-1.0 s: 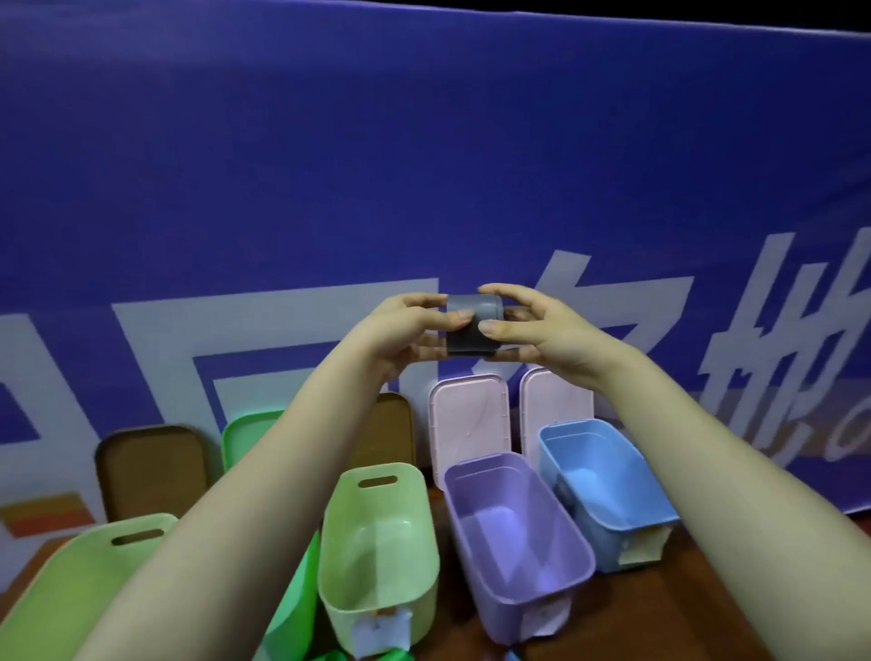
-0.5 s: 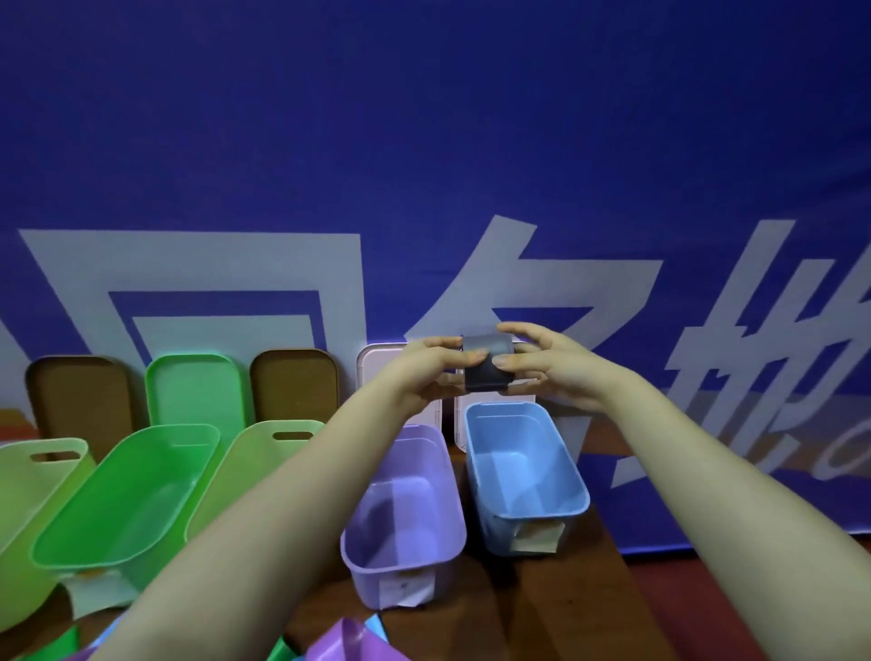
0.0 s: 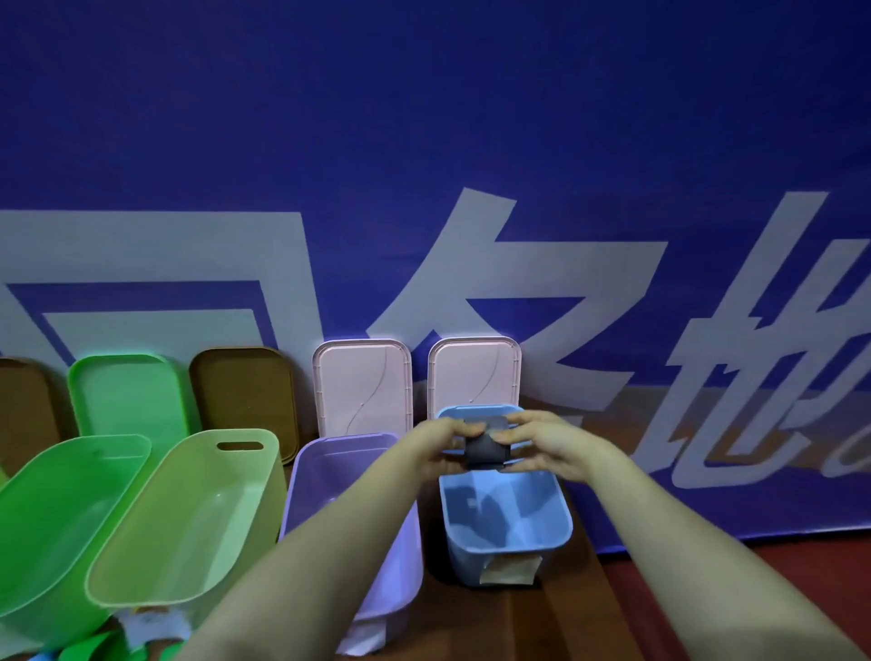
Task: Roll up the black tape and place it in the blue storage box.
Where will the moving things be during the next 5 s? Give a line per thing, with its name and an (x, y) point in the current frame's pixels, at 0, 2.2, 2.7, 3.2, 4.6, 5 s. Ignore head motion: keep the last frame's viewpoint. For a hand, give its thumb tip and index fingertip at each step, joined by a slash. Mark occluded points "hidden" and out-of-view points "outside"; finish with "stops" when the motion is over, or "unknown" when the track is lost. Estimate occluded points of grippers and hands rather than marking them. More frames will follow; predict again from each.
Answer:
rolled black tape: (486, 442) (483, 452) (486, 461) (503, 425) (493, 414) (493, 428)
right hand: (494, 440)/(490, 430) (487, 463)/(479, 457) (487, 442)/(491, 440) (505, 409)/(512, 408) (497, 389)/(486, 392) (495, 406)/(484, 407)

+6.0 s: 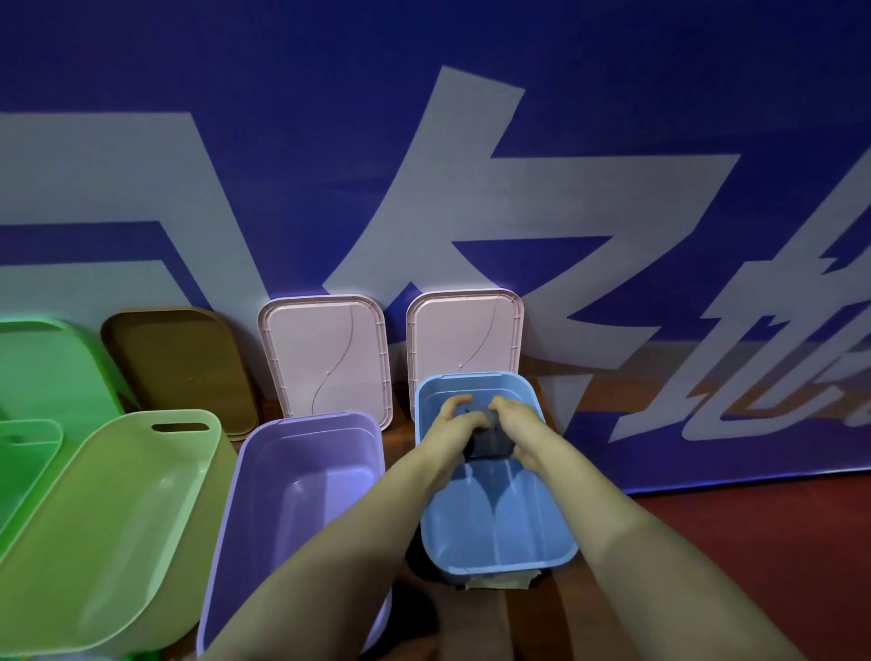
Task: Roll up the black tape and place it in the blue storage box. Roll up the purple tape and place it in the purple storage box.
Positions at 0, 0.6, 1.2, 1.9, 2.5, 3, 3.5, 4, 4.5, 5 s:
rolled black tape: (487, 436) (478, 439) (476, 439) (469, 442) stops
left hand: (484, 425)/(479, 401) (476, 420)/(485, 428) (466, 415)/(463, 427) (456, 418)/(458, 422) (439, 395)/(447, 419) (443, 386)/(454, 411) (335, 395)/(347, 392) outside outside outside
right hand: (493, 407)/(481, 412) (484, 413)/(472, 426) (484, 411)/(481, 427) (484, 413)/(479, 423) (499, 393)/(482, 416) (506, 380)/(493, 401) (406, 367)/(402, 372) outside/(25, 492) outside outside

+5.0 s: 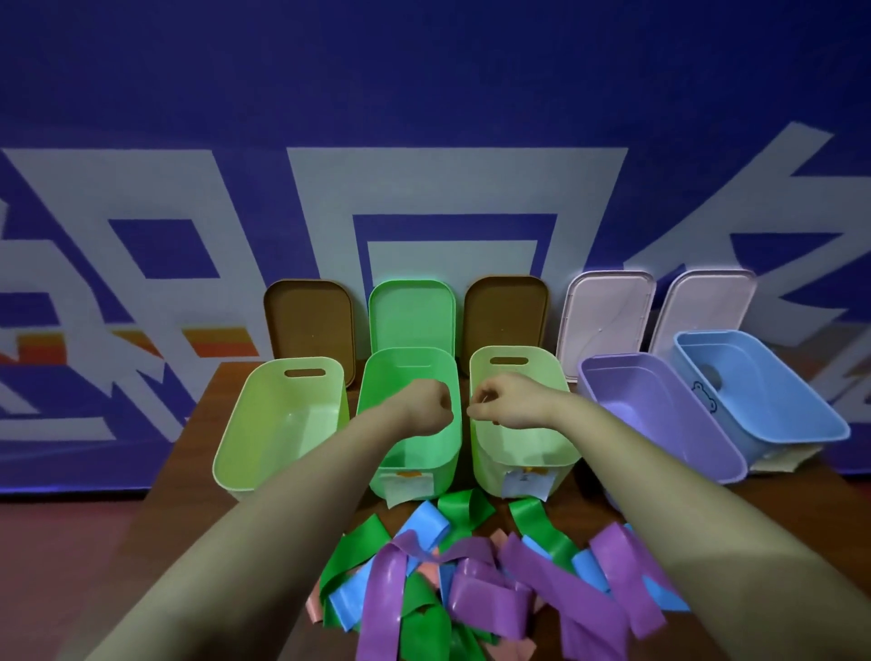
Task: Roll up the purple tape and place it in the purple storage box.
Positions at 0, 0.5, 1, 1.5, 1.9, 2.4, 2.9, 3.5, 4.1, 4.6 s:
purple tape strip: (487, 597) (487, 597) (487, 597) (487, 597) (511, 602) (506, 579) (514, 545) (513, 579) outside (414, 646)
purple tape strip: (385, 586) (385, 586) (385, 586) (385, 586) (385, 586) (385, 586) (385, 586) (385, 586) (385, 586) (390, 563)
left hand: (447, 407)/(445, 410) (459, 430)/(457, 429) (459, 442)/(457, 429) (492, 611)/(490, 592) (499, 639)/(498, 596) (509, 623)/(497, 571) (503, 585)/(495, 541) (429, 555)/(508, 552) (394, 611)/(415, 571) (386, 594)/(408, 582)
right hand: (465, 410)/(471, 412) (477, 438)/(478, 428) (480, 445)/(482, 430) (532, 614)/(538, 599) (545, 648)/(547, 608) (510, 635)/(516, 586) (520, 573)/(534, 540) (506, 590)/(550, 565) outside (497, 572)/(499, 535)

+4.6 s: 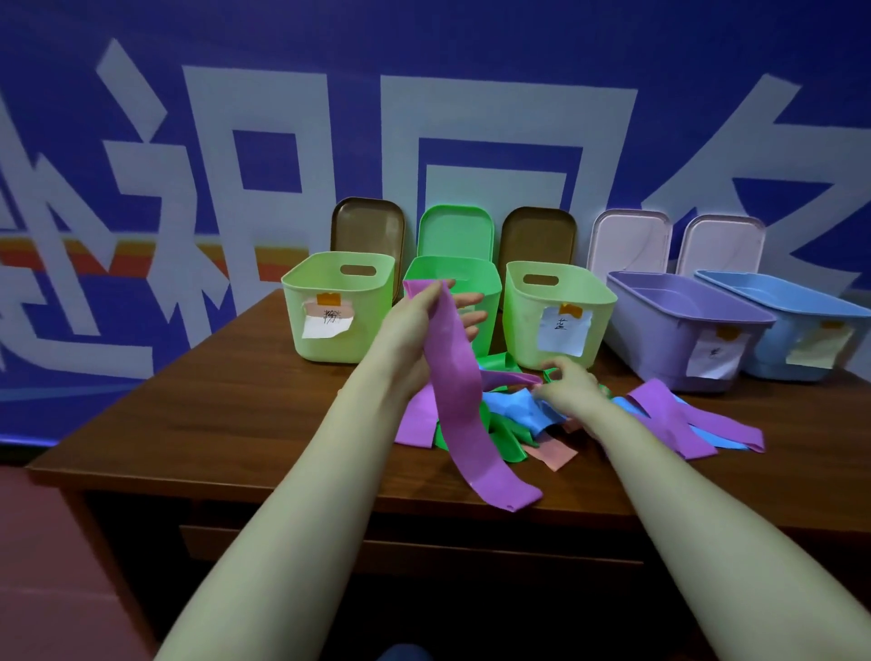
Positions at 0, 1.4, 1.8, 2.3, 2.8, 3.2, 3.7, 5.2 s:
purple tape strip: (457, 398) (407, 228) (430, 148) hidden hidden hidden hidden hidden
purple tape strip: (425, 406) (494, 288) (460, 355) (455, 322) (455, 327) (452, 337) (488, 366) (476, 374)
purple tape strip: (626, 432) (626, 432) (626, 432) (626, 432) (626, 432) (626, 432) (626, 432) (615, 371)
left hand: (445, 284)/(464, 286) (418, 130)/(447, 144) (477, 140)/(508, 146) (429, 75)/(510, 150) (442, 88)/(534, 165) (434, 92)/(532, 189) (542, 252)/(571, 250) (475, 229)/(507, 246)
right hand: (536, 392)/(537, 367) (505, 111)/(510, 84) (455, 164)/(465, 146) (451, 153)/(470, 123) (450, 160)/(473, 127) (456, 169)/(459, 156) (506, 222)/(514, 207) (589, 280)/(586, 277)

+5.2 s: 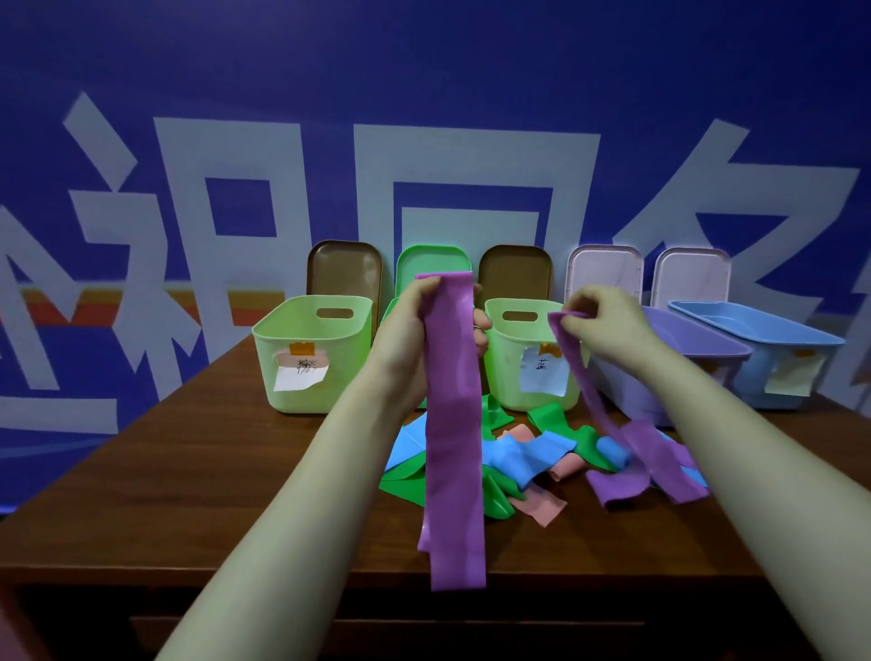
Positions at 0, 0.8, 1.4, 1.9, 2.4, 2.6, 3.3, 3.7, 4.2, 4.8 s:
purple tape strip: (455, 431) (423, 354) hidden hidden hidden hidden hidden hidden hidden hidden
purple tape strip: (599, 416) (474, 407) (458, 372) (490, 396) (521, 400) (539, 423) (560, 422) (551, 416) (526, 389) (466, 392)
purple tape strip: (664, 459) (664, 459) (664, 459) (664, 459) (664, 459) (664, 459) (668, 458) (690, 400) (600, 367) (533, 342)
left hand: (447, 280)/(480, 296) (418, 207)/(455, 217) (428, 188)/(504, 223) (449, 191)/(521, 222) (521, 229)/(572, 260) (533, 251)/(575, 286) (567, 278)/(605, 310) (552, 264)/(589, 297) (569, 297)/(557, 274) (510, 262)/(494, 241)
right hand: (566, 322)/(563, 319) (484, 214)/(477, 201) (459, 214)/(473, 194) (474, 211)/(488, 195) (526, 248)/(540, 216) (578, 294)/(576, 276) (644, 437)/(660, 440) (641, 363)/(668, 358) (578, 265)/(571, 270) (570, 217)/(552, 264)

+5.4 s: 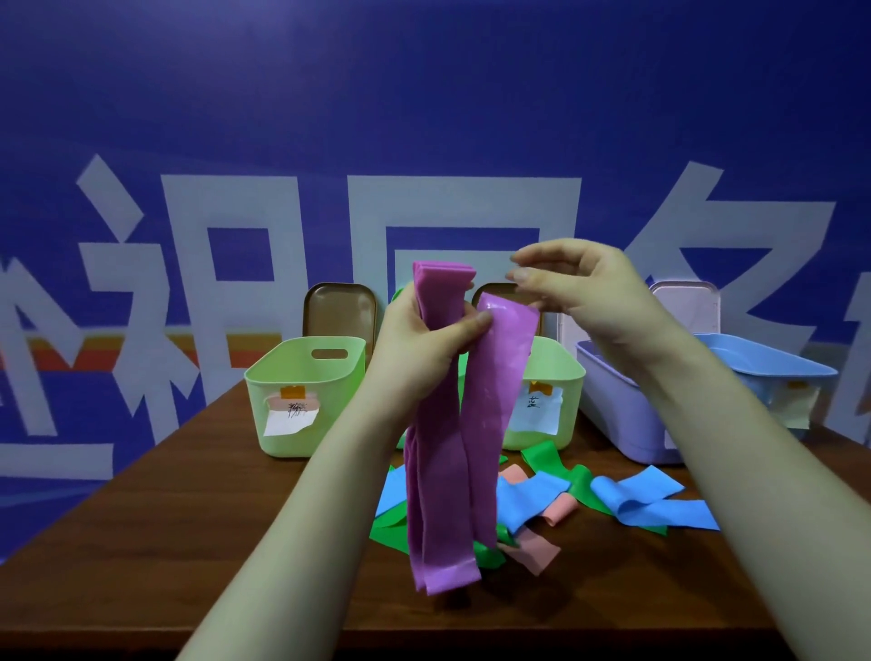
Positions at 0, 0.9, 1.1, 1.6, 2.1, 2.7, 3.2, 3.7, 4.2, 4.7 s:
purple tape strip: (438, 429) (412, 395) (412, 389) hidden hidden hidden hidden hidden hidden hidden
purple tape strip: (490, 409) (514, 372) (529, 379) (482, 421) (482, 409) (486, 406) (496, 413) (498, 397) (520, 416) (498, 421)
left hand: (490, 313)/(473, 300) (409, 232)/(418, 255) (388, 214)/(443, 253) (437, 221)/(513, 267) (430, 226)/(513, 258) (443, 220)/(534, 280) (530, 296)/(544, 301) (537, 391)/(545, 357) (486, 268)/(485, 257) (475, 263)/(481, 249)
right hand: (513, 272)/(509, 259) (526, 252)/(523, 252) (514, 249)/(511, 246) (470, 263)/(466, 257) (466, 247)/(468, 243) (468, 254)/(472, 223) (474, 233)/(470, 239) (482, 231)/(480, 236) (494, 248)/(485, 242) (511, 259)/(499, 234)

